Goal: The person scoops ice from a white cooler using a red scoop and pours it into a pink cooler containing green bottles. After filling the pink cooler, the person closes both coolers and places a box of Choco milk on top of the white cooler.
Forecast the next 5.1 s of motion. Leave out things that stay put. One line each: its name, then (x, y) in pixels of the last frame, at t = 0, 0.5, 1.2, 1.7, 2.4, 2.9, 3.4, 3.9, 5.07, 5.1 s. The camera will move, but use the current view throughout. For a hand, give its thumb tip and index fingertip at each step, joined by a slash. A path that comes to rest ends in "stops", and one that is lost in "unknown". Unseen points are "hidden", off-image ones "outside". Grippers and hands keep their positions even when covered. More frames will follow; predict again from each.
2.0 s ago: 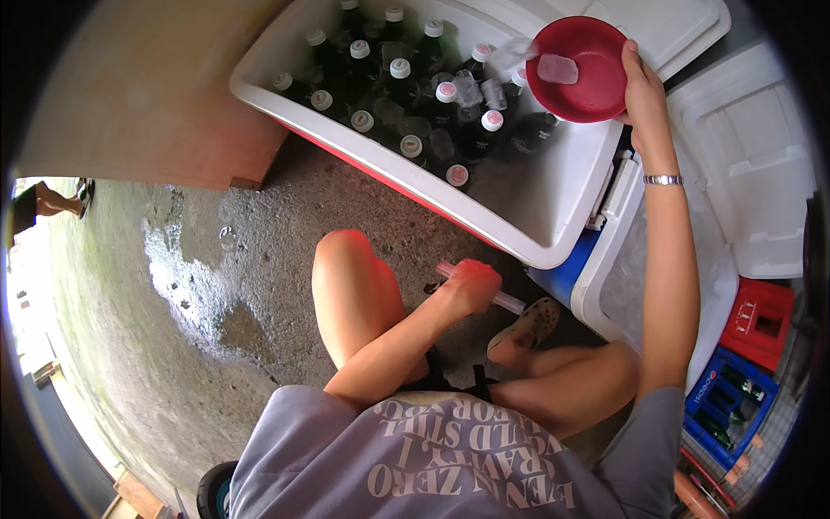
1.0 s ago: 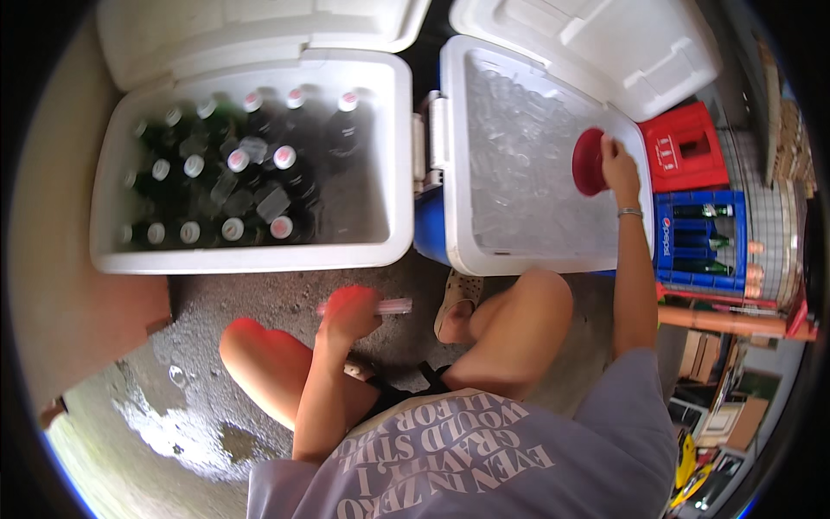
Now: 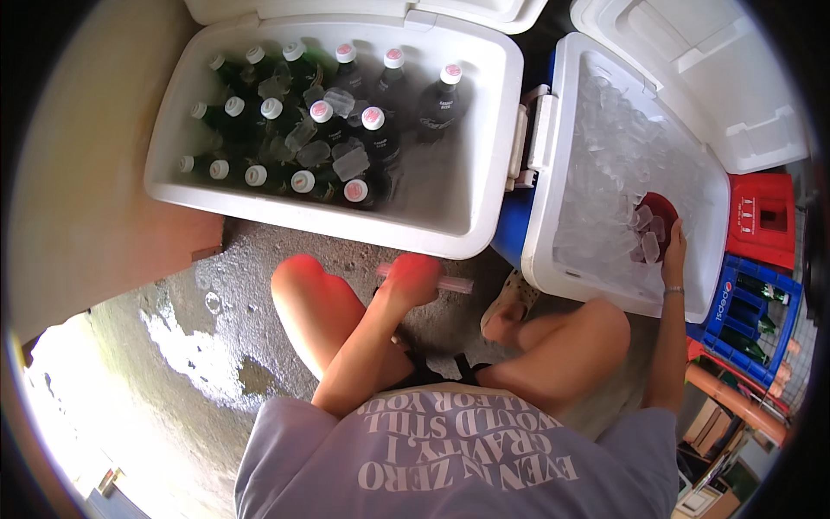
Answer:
red plastic bowl scoop: (655, 227) (656, 226) (619, 84) (292, 18) (237, 66) (232, 76) (197, 86) (231, 72) (665, 233) (656, 228)
roll of clear plastic bags: (425, 278) (425, 275) (435, 277) (441, 288) (434, 286) (437, 290) (427, 295) (427, 290) (415, 296) (412, 295)
left hand: (428, 287)/(433, 282) (422, 285)/(425, 278) (436, 288)/(438, 281) (443, 301)/(448, 296) (433, 297)/(440, 292) (435, 301)/(445, 294) (427, 307)/(432, 302) (428, 303)/(431, 297) (417, 309)/(420, 301) (417, 309)/(420, 300)
right hand: (679, 218)/(668, 213) (681, 224)/(664, 215) (677, 90)/(645, 76) outside (228, 10)/(253, 24) (212, 28)/(241, 31) (172, 43)/(208, 37) (204, 36)/(243, 22) (676, 208)/(685, 212) (668, 211)/(678, 215)

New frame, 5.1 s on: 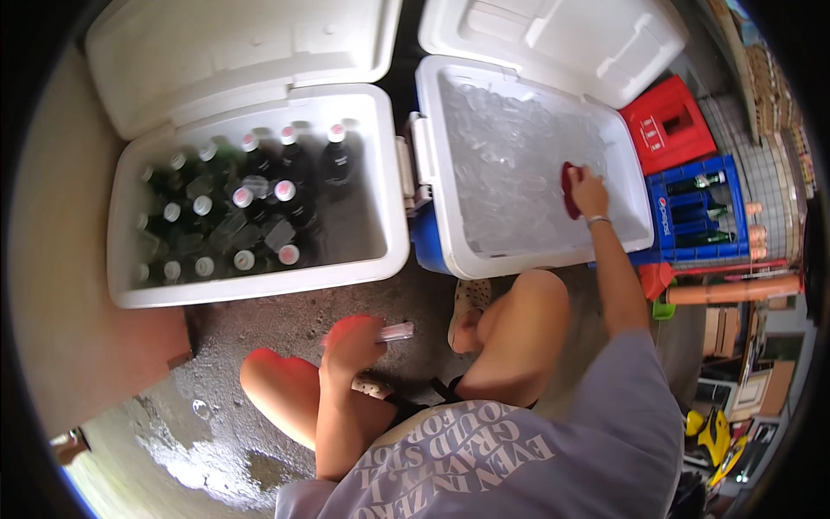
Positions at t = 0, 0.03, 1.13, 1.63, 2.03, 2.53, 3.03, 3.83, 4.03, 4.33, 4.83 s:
red plastic bowl scoop: (571, 189) (561, 190) (573, 198) (575, 130) (342, 83) (315, 106) (317, 119) (303, 158) (321, 142) (348, 144) (529, 117)
roll of clear plastic bags: (370, 335) (367, 335) (365, 319) stops
left hand: (376, 344)/(376, 337) (376, 345)/(376, 337) (372, 328)/(371, 321) (375, 328)/(375, 320) stops
right hand: (569, 164)/(580, 163) (565, 170)/(576, 170) (600, 188)/(580, 187) (606, 133)/(586, 128) (380, 46)/(360, 60) (336, 70)/(326, 86) (327, 79)/(327, 95) (306, 112)/(308, 116) (332, 98)/(328, 100) (338, 160)/(331, 112) (513, 111)/(537, 80)

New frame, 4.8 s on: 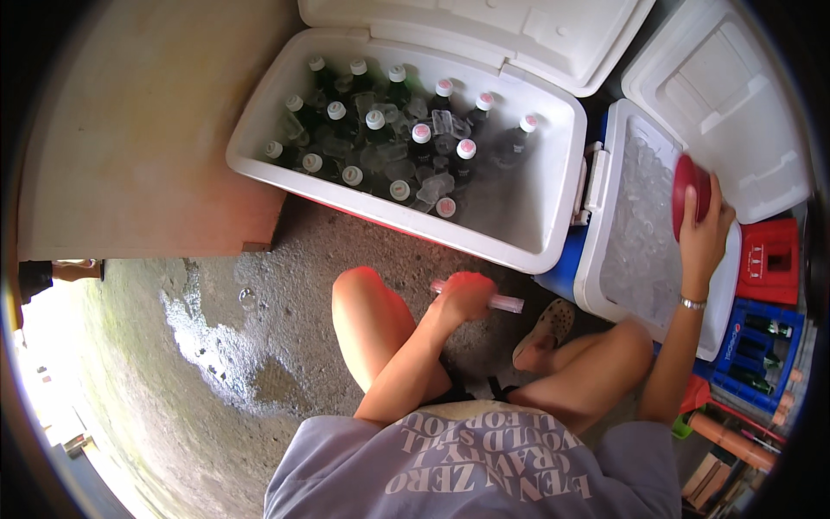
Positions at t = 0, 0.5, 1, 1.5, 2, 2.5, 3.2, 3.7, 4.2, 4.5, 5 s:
red plastic bowl scoop: (689, 197) (673, 252) (673, 252) (673, 252) (673, 252) (677, 261) (656, 256) (669, 211) (699, 176) (683, 262) (711, 258)
white lid of the red cooler: (499, 34) (483, 9) (476, 7) (415, 127) stops
roll of clear plastic bags: (477, 296) (483, 294) (481, 296) (466, 311) (468, 308) (470, 303) (472, 298) (471, 300) (470, 303) (475, 306) (469, 301)
left hand: (480, 307)/(484, 300) (484, 307)/(486, 301) (483, 310)/(486, 303) (467, 323)/(468, 317) (467, 320)/(471, 311) (469, 317)/(471, 308) (473, 312)/(475, 303) (472, 315)/(473, 304) (470, 319)/(472, 307) (475, 319)/(476, 308) (467, 318)/(468, 306)
right hand: (688, 189)/(713, 172) outside (622, 19)/outside (520, 224)/(546, 139) (564, 192)/(575, 156) (663, 263)/(688, 258) (649, 253)/(664, 252) (665, 221)/(677, 210) (682, 193)/(693, 171) (674, 273)/(680, 246) (756, 113)/(773, 104)

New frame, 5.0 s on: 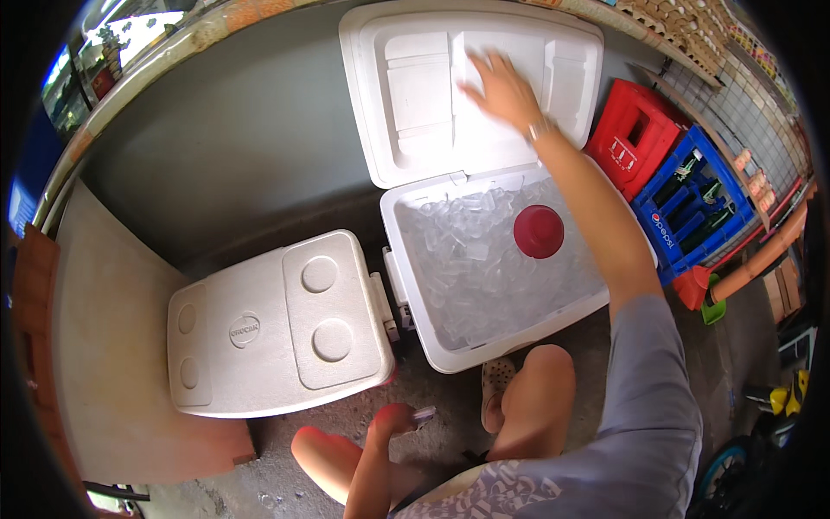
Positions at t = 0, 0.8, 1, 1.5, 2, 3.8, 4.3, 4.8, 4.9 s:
white lid of the large blue ice cooler: (469, 91) (539, 232) (526, 239) stops
roll of clear plastic bags: (409, 416) (409, 484) (349, 495) (768, 361) outside (612, 397) (123, 351) (60, 140) (71, 105)
grey and white cloth cap: hidden (438, 513) outside (772, 351) (730, 276) (718, 124) stops
left hand: (414, 429)/(413, 419) (435, 505)/(417, 494) (398, 515)/(374, 509) (797, 318)/(749, 347) (619, 484)/(614, 493) unknown
right hand: (464, 86)/(473, 53) (530, 374)/(557, 329) (627, 447)/(625, 457) (761, 321)/(720, 327) (735, 251)/(724, 258) (677, 439)/(643, 410) (118, 384)/(157, 345) (50, 154)/(55, 176) (61, 115)/(64, 138)

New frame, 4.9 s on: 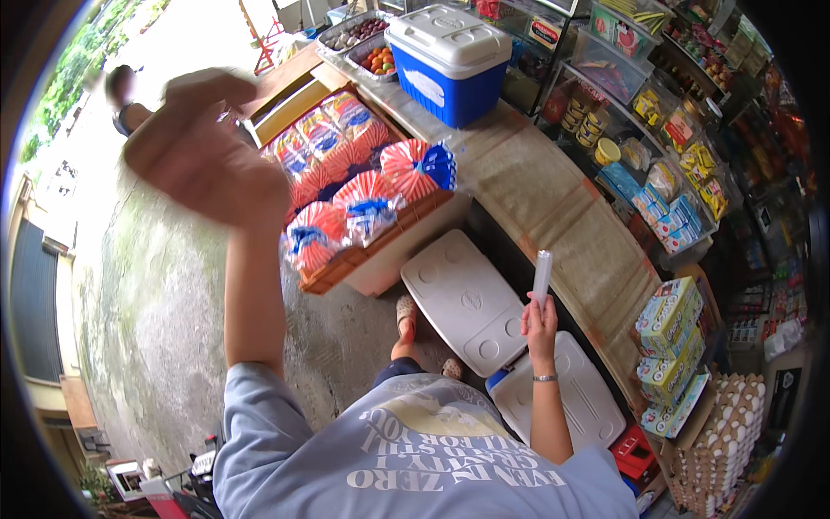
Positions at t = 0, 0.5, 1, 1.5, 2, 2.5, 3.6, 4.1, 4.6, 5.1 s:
roll of clear plastic bags: (541, 284) (527, 215) (537, 168) (516, 31) (551, 220) (564, 302) (561, 335) (517, 373) (483, 340) (491, 381)
open Choco milk box: (685, 409) (685, 409) (685, 409) (685, 409) (685, 409) (685, 409) (685, 409) (685, 409) (680, 411) (687, 431)
left hand: (194, 139)/(218, 103) (409, 55)/(405, 59) (426, 45)/(421, 23) (420, 39)/(428, 24) (423, 34)/(431, 21) (456, 110)/(476, 88) (573, 347)/(565, 354) (540, 372)/(539, 380) (501, 333)/(501, 339) (509, 372)/(508, 376)
right hand: (535, 300)/(528, 299) (517, 232)/(523, 227) (524, 182)/(527, 181) (505, 40)/(516, 46) (531, 229)/(539, 235) (539, 316)/(547, 314) (652, 368)/(678, 383) (648, 372)/(676, 392) (646, 424)/(652, 454) (663, 454)/(671, 474)

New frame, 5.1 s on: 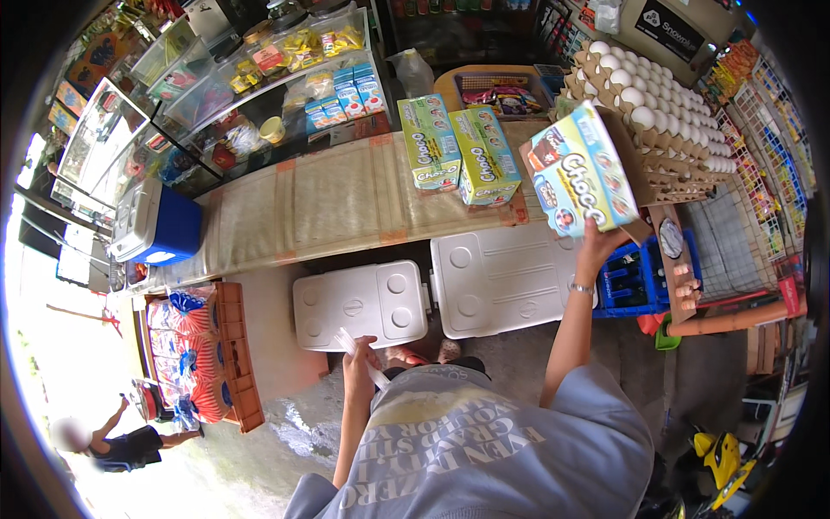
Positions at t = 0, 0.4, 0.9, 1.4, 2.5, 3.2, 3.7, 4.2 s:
roll of clear plastic bags: (363, 358) (348, 288) (240, 310) (167, 341) hidden hidden (257, 221) hidden
open Choco milk box: (582, 173) (452, 198) (256, 245) (108, 82) (94, 63) (71, 91) hidden hidden
left hand: (364, 339)/(374, 340) (363, 287)/(354, 259) (238, 310)/(258, 287) (162, 331)/(179, 318) (138, 437)/(143, 428) (124, 408)/(125, 386) (257, 205)/(267, 202) (406, 126)/(413, 130)
right hand: (588, 216)/(630, 213) (527, 229)/(505, 205) (351, 243)/(346, 224) (144, 101)/(167, 61) (119, 50)/(132, 30) (240, 195)/(249, 174) (475, 200)/(535, 193) (465, 200)/(523, 188)

